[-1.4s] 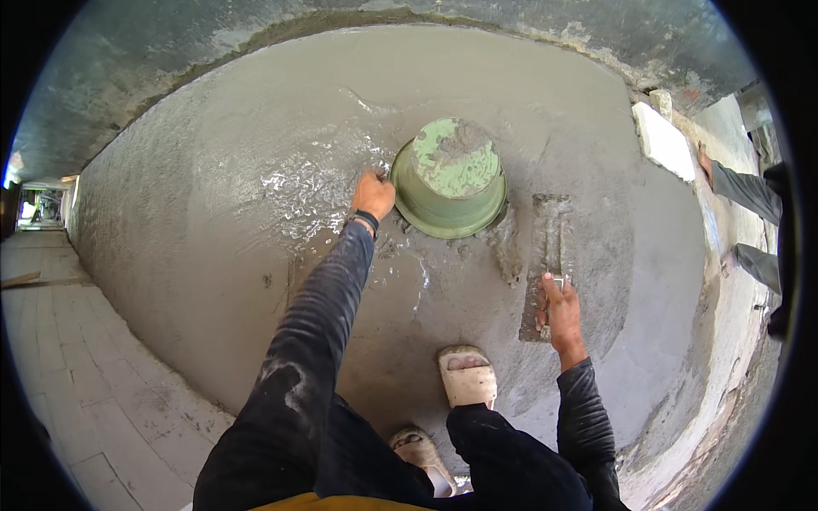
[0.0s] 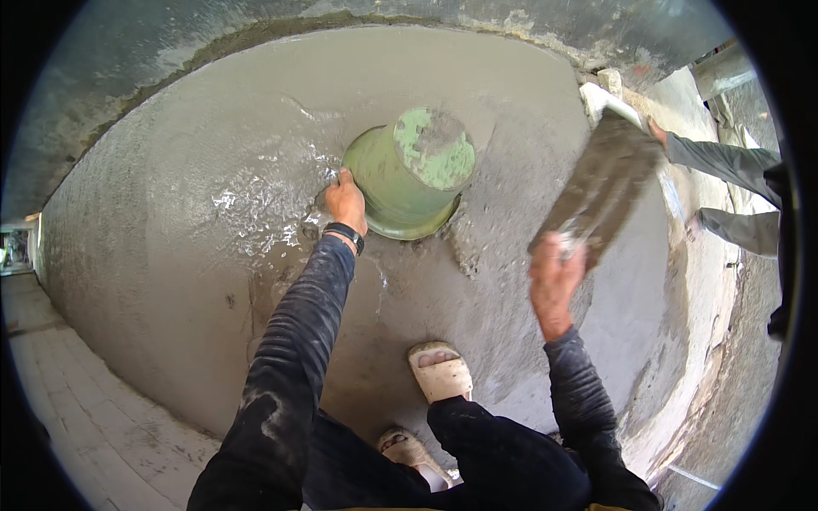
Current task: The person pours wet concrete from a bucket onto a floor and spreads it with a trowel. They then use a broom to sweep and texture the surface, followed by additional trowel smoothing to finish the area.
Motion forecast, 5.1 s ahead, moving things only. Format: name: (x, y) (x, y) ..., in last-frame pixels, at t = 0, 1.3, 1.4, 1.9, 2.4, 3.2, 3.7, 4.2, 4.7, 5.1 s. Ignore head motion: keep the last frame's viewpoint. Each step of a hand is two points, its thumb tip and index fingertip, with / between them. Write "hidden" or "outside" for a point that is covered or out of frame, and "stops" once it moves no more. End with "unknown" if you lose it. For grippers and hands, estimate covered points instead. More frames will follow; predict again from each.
green plastic bucket: (409, 172) (393, 190) (401, 184) (398, 172) (312, 170) (313, 265) (352, 259) (423, 233) (349, 197) (375, 216)
rectangular metal trowel: (596, 198) (522, 223) (523, 216) (518, 232) (544, 268) (548, 184) (475, 158) (506, 168) (474, 230) (411, 198)
left hand: (342, 168)/(349, 181) (331, 157)/(328, 172) (328, 156)/(329, 166) (320, 151)/(328, 165) (302, 170)/(327, 162) (353, 259)/(380, 255) (366, 260)/(401, 262) (386, 281)/(384, 272) (301, 228)/(273, 187) (321, 234)/(309, 185)
right hand: (541, 236)/(542, 236) (483, 261)/(501, 260) (487, 254)/(507, 253) (488, 271)/(498, 275) (534, 287)/(529, 298) (501, 273)/(526, 244) (453, 244)/(474, 204) (478, 228)/(502, 203) (469, 294)/(488, 272) (388, 258)/(375, 237)

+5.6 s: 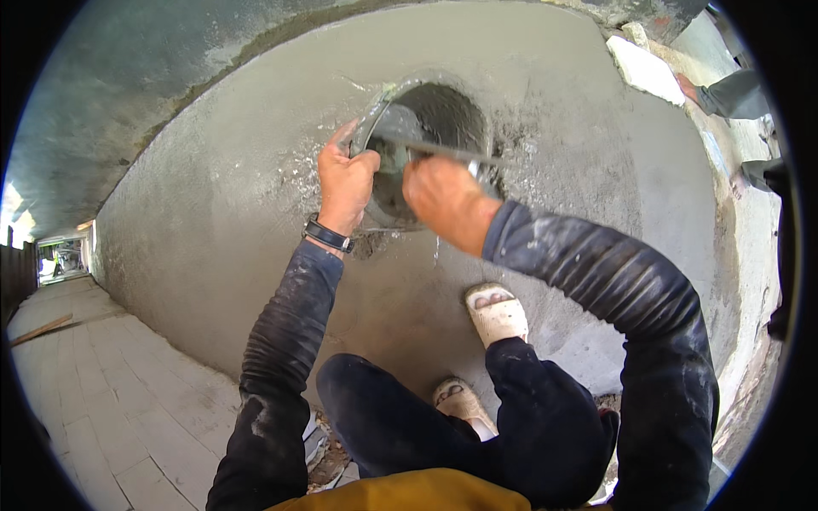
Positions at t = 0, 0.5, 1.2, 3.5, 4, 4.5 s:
green plastic bucket: (422, 147) (415, 145) (406, 141) (412, 144) (421, 160) (432, 150)
rectangular metal trowel: (437, 152) (484, 124) (410, 237) (474, 107) (449, 95) (462, 181)
left hand: (373, 159)/(358, 124) (378, 158)/(369, 120) (349, 178)/(342, 123) (370, 151)/(363, 109) (379, 149)/(368, 114) (381, 143)/(374, 103)
right hand: (431, 198)/(425, 187) (470, 158)/(469, 132) (393, 192)/(401, 225) (477, 144)/(476, 131) (462, 136)/(456, 127) (451, 207)/(462, 220)

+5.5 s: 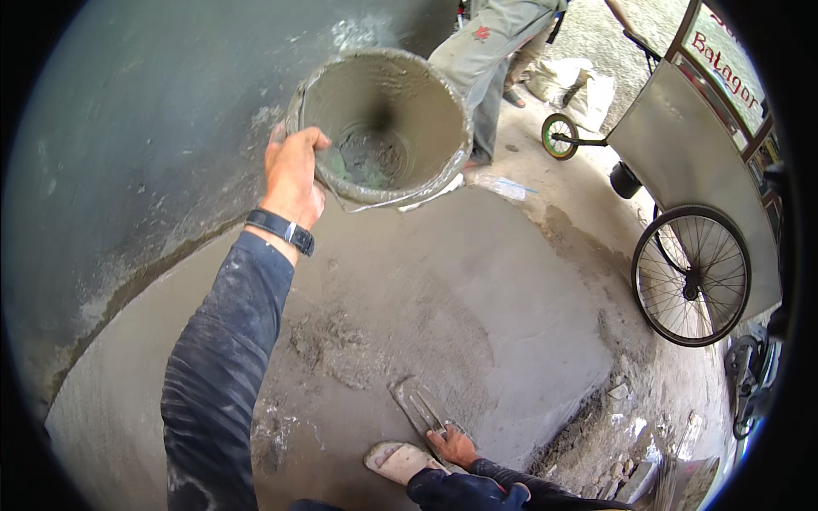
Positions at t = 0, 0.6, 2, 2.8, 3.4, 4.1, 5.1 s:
green plastic bucket: (380, 129) (467, 264) hidden hidden hidden hidden hidden
rectangular metal trowel: (429, 415) (461, 412) (416, 377) (351, 321) (335, 286) (292, 325) (343, 307)
left hand: (321, 139)/(312, 122) (418, 285)/(402, 260) outside outside outside outside outside
right hand: (430, 442)/(430, 434) (480, 319)/(457, 323) (420, 397)/(433, 386) (366, 325)/(381, 312) (340, 280)/(357, 283) (308, 325)/(318, 313) (355, 315)/(369, 297)

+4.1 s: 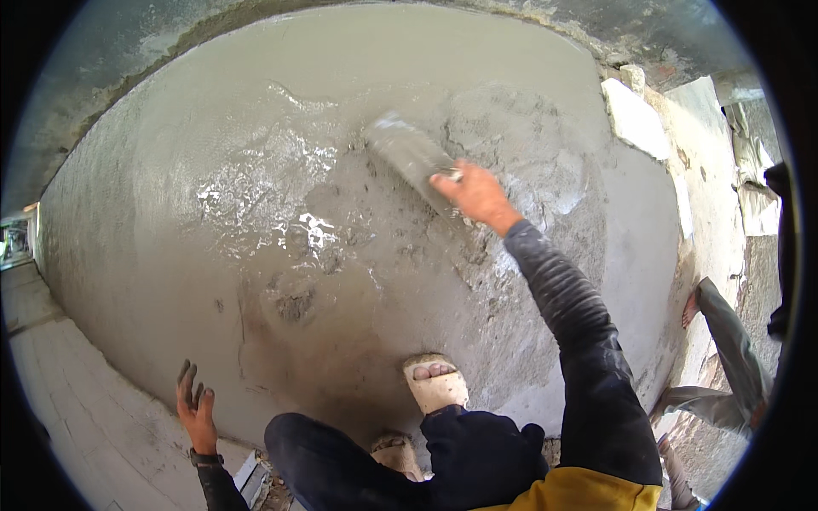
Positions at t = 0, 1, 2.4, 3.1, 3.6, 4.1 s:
rectangular metal trowel: (419, 164) (491, 183) (476, 126) (579, 171) (414, 165) (358, 192)
left hand: (207, 395)/(190, 370) (214, 454)/(204, 444) (200, 449)/(191, 441) (240, 493)/(230, 489) (235, 471)/(220, 464) (261, 485)/(232, 479)
right hand: (443, 178)/(458, 169) (497, 201)/(520, 192) (484, 132)/(497, 140) (579, 163)/(576, 178) (438, 173)/(453, 158) (360, 190)/(382, 187)

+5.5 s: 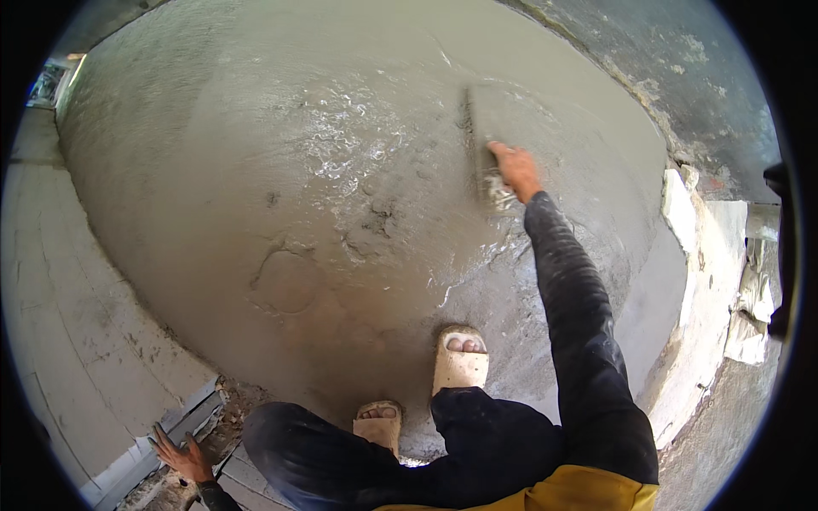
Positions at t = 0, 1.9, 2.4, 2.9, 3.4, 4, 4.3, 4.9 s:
rectangular metal trowel: (492, 147) (405, 274) (563, 215) (580, 172) (497, 104) (305, 243) (305, 319) (323, 281)
left hand: (183, 436)/(155, 425) (149, 458)/(151, 452) (156, 461)/(161, 460) (155, 461)/(161, 460) (154, 468)/(155, 465) (170, 469)/(177, 470) stops
right hand: (487, 150)/(498, 158) (425, 294)/(441, 270) (563, 212)/(571, 226) (573, 172)/(580, 180) (496, 97)/(500, 106) (307, 244)/(331, 221) (324, 325)/(330, 298) (319, 289)/(344, 273)

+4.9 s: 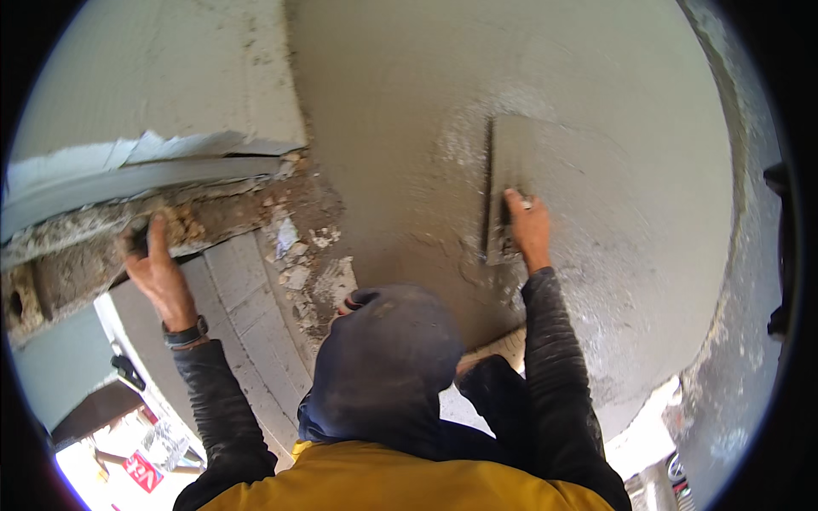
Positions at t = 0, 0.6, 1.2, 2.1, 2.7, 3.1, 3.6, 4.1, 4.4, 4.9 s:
rectangular metal trowel: (510, 189) (434, 140) (556, 234) (495, 123) (419, 205) (629, 256) (580, 285) (639, 380) (652, 418) outside
left hand: (155, 217)/(148, 218) (174, 112)/(81, 139) (193, 100)/(97, 105) (186, 105)/(90, 114) (190, 110)/(101, 107) (161, 109)/(95, 116) (180, 115)/(94, 100) (186, 124)/(112, 88) (211, 147)/(180, 2) unknown
right hand: (510, 194)/(524, 201) (448, 162)/(469, 154) (549, 261)/(566, 267) (498, 134)/(514, 128) (419, 207)/(433, 196) (627, 261)/(627, 271) (583, 312)/(585, 313) (622, 384)/(628, 388) (652, 422)/(632, 419) outside

